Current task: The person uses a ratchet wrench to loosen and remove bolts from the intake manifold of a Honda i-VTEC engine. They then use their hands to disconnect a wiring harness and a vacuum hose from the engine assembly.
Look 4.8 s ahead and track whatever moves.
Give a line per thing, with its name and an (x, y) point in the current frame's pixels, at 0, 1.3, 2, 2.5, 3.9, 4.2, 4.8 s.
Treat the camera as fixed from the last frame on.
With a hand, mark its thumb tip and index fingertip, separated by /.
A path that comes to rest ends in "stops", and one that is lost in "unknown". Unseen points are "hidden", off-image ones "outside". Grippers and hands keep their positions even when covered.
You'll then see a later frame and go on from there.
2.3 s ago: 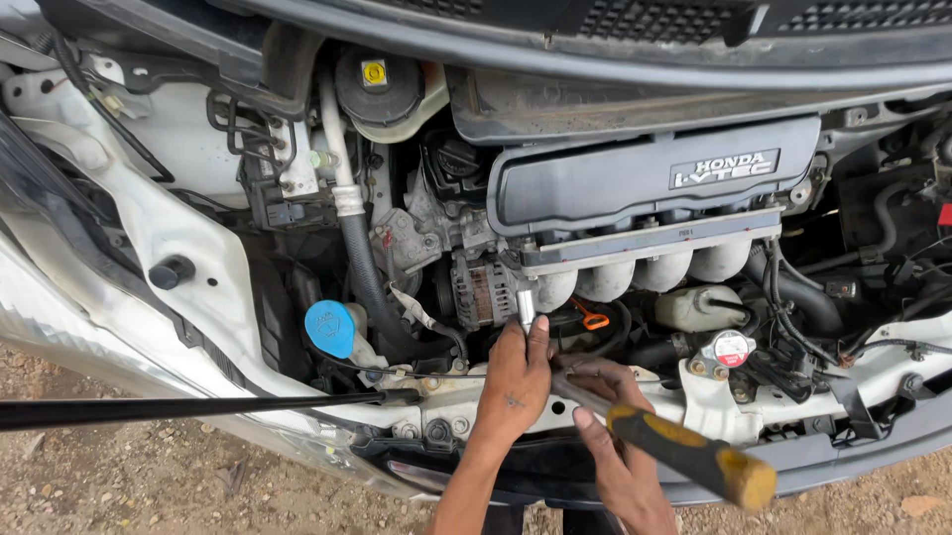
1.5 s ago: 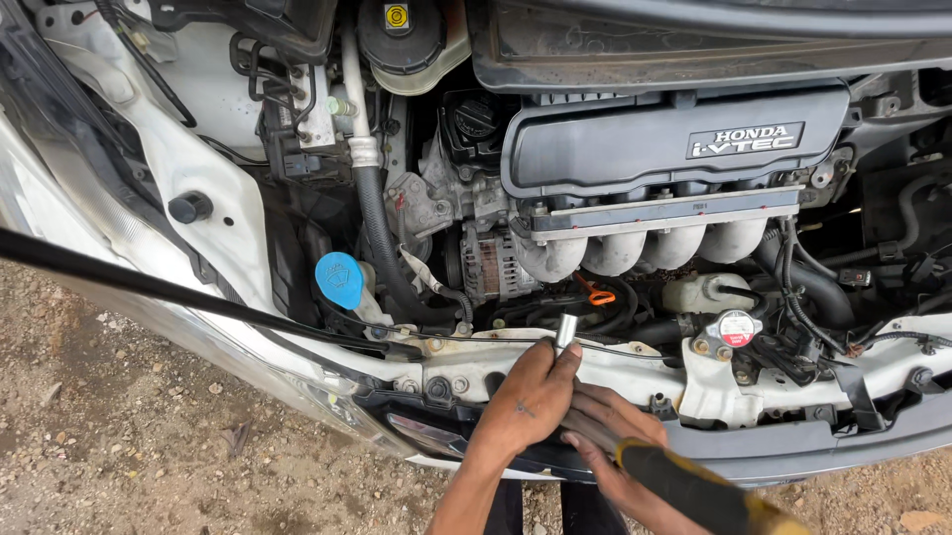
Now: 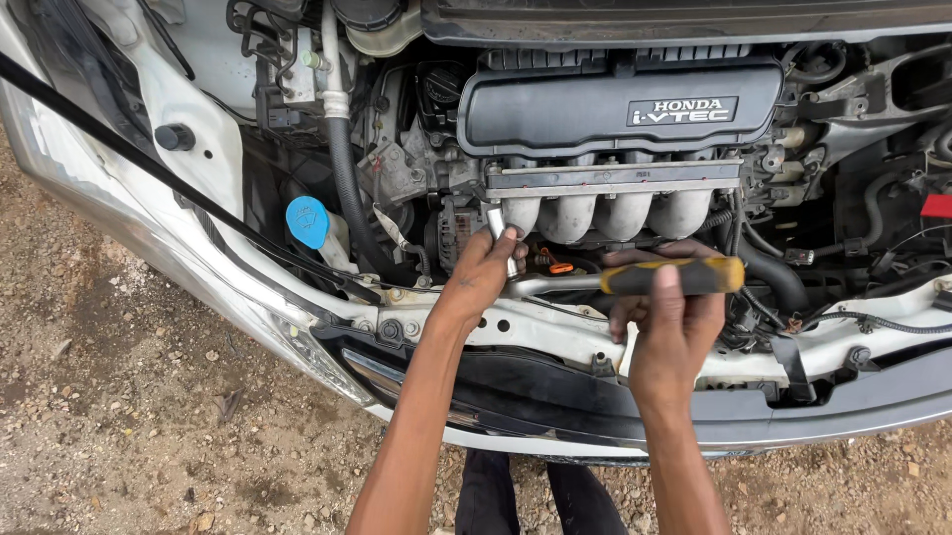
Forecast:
ratchet wrench with yellow and black handle: (601, 281) (464, 319) (589, 284) (529, 312) (505, 327) (590, 340) (758, 285)
left hand: (516, 230)/(528, 244) (502, 252)/(514, 273) (514, 247)/(518, 257) (511, 250)/(510, 256) (518, 255)/(518, 260) (557, 253)/(560, 253) (658, 255)/(633, 245)
right hand: (664, 267)/(657, 256) (436, 335)/(426, 312) (649, 282)/(658, 278) (530, 319)/(539, 312) (484, 354)/(504, 342) (613, 398)/(628, 388) (860, 315)/(853, 297)

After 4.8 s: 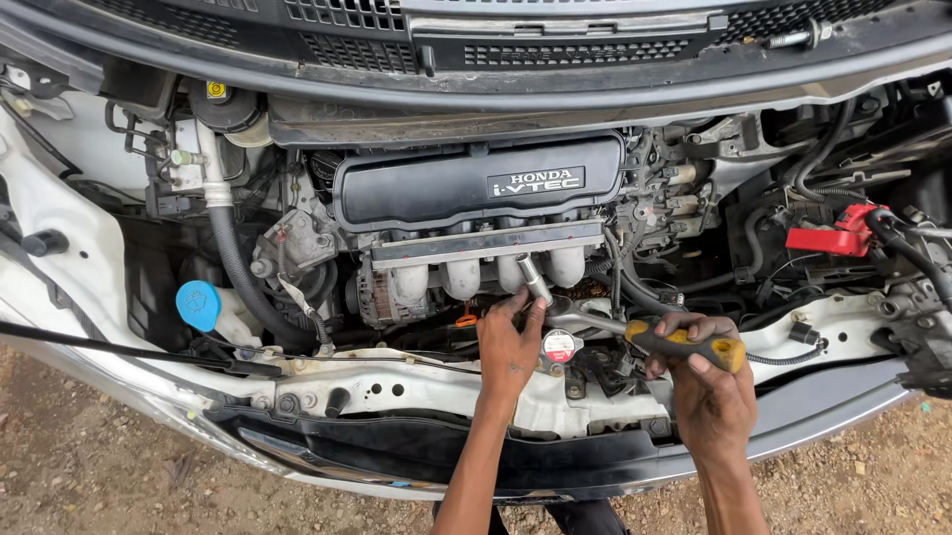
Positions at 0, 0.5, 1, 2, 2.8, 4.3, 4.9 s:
ratchet wrench with yellow and black handle: (625, 330) (615, 322) (583, 343) (632, 313) (631, 314) (603, 334) (577, 324)
left hand: (544, 303)/(529, 291) (548, 301)/(553, 305) (544, 299)/(550, 300) (552, 297)/(544, 298) (555, 294)/(544, 292) (555, 296)/(548, 292) (557, 288)/(545, 289)
right hand: (694, 361)/(692, 342) (665, 343)/(667, 332) (603, 378)/(612, 364) (708, 306)/(693, 302) (710, 308)/(696, 309) (644, 333)/(640, 335) (602, 347)/(609, 328)

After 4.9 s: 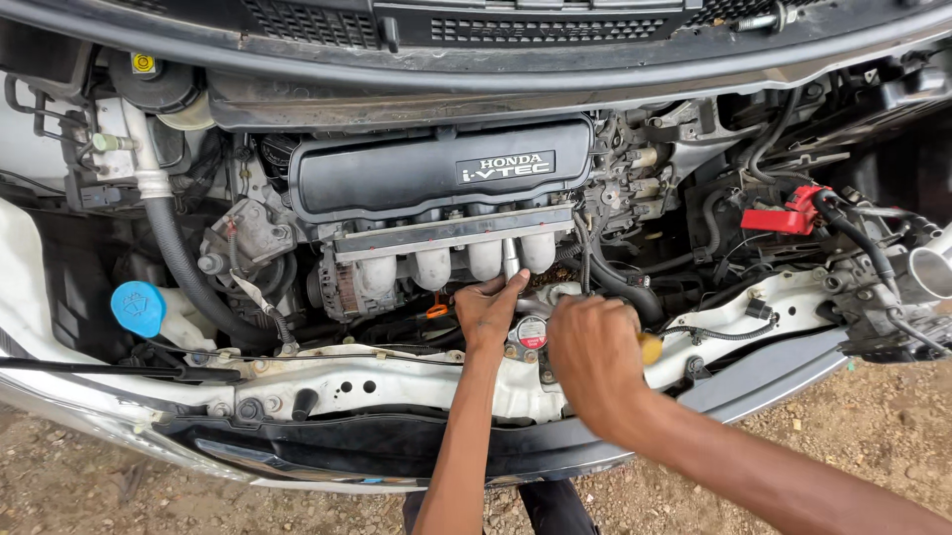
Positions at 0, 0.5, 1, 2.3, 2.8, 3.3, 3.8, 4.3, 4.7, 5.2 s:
ratchet wrench with yellow and black handle: (547, 309) (559, 307) (584, 304) (507, 379) (449, 364) (556, 289) (461, 346) (548, 310) (559, 346) (577, 328)
left hand: (526, 274)/(514, 276) (530, 279)/(512, 279) (526, 283)/(508, 282) (469, 299)/(485, 314) (445, 325)/(467, 285) (486, 274)/(485, 275) (491, 271)/(483, 271) (490, 274)/(470, 273) (523, 266)/(517, 261) (566, 262)/(560, 262)
right hand: (573, 332)/(580, 313) (579, 313)/(601, 317) (609, 321)/(602, 301) (500, 408)/(505, 383) (406, 446)/(423, 381) (640, 270)/(616, 274) (416, 375)/(429, 368) (564, 312)/(560, 316) (554, 375)/(550, 377) (576, 349)/(567, 343)

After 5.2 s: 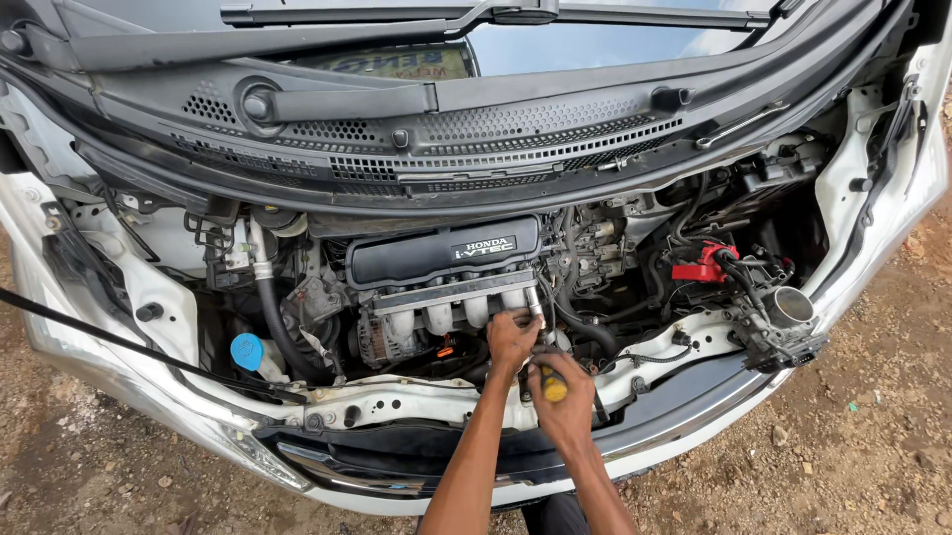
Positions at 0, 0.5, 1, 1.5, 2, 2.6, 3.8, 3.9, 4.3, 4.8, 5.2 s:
ratchet wrench with yellow and black handle: (544, 361) (575, 348) (600, 339) (554, 353) (610, 319) (559, 122) (552, 126) stops
silver bolt: (626, 162) (626, 162) (626, 162) (626, 162) (626, 162) (626, 162) (676, 177) (671, 209) hidden hidden hidden
left hand: (541, 316)/(538, 317) (549, 320)/(543, 333) (548, 319)/(541, 334) (550, 319)/(547, 335) (517, 295)/(522, 296) (468, 139)/(471, 129) (482, 274)/(494, 240) (492, 302)/(509, 274) (438, 264)/(424, 241) (375, 257)/(348, 238) (377, 255)/(351, 236)
right hand: (535, 370)/(529, 366) (573, 343)/(566, 341) (618, 324)/(616, 326) (524, 360)/(528, 360) (648, 308)/(654, 299) (587, 115)/(625, 118) (679, 172)/(685, 166) (677, 206)/(684, 197) (582, 221)/(586, 217) (571, 219)/(571, 212) (559, 227)/(566, 222)

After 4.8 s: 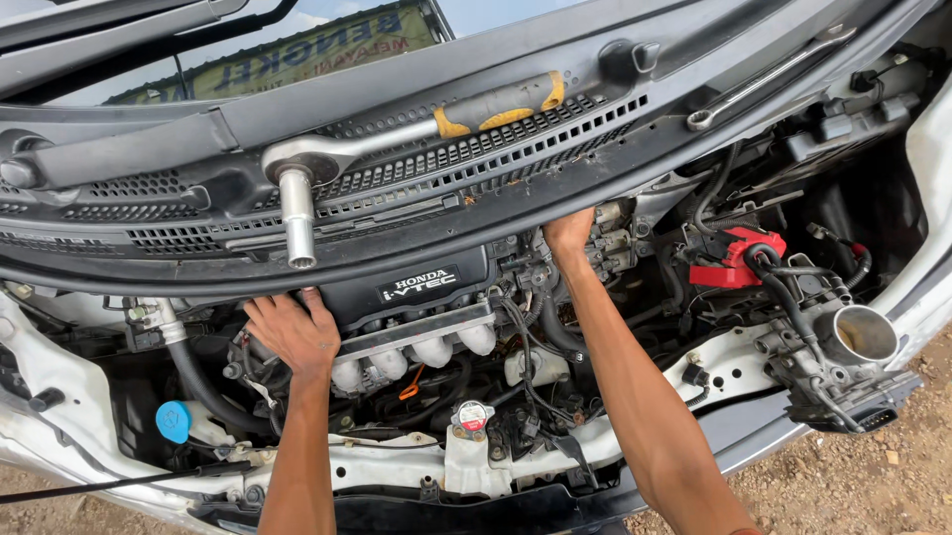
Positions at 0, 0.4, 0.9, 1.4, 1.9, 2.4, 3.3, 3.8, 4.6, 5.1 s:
left hand: (304, 293)/(268, 275) (305, 290)/(270, 272) (304, 283)/(276, 276) (303, 280)/(275, 267) (310, 279)/(279, 264) (312, 281)/(280, 265) (330, 290)/(302, 274) (501, 325)/(514, 308) stops
right hand: (547, 211)/(550, 200) (543, 216)/(551, 207) (539, 192)/(541, 186) (542, 184)/(542, 181) (542, 180)/(545, 173) (541, 179)/(541, 177) (535, 181)/(537, 190) (539, 180)/(545, 211) (540, 179)/(543, 189) (544, 175)/(547, 205)

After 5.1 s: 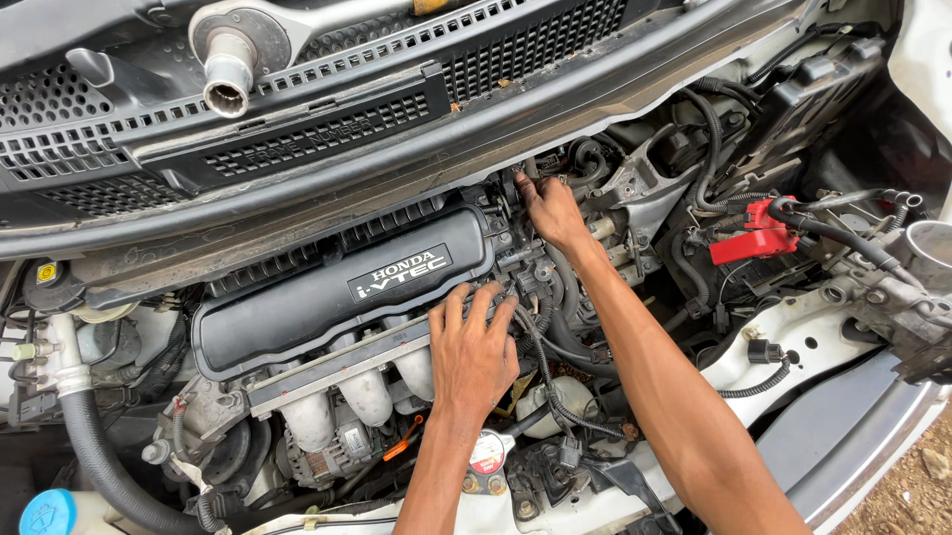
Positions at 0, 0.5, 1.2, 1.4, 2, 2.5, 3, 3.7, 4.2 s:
right hand: (523, 177)/(530, 212) (512, 175)/(519, 207) (528, 184)/(531, 217) (523, 178)/(528, 210) (522, 181)/(521, 190) (523, 180)/(525, 208) (516, 186)/(513, 199) (516, 174)/(526, 206) (520, 187)/(523, 189)

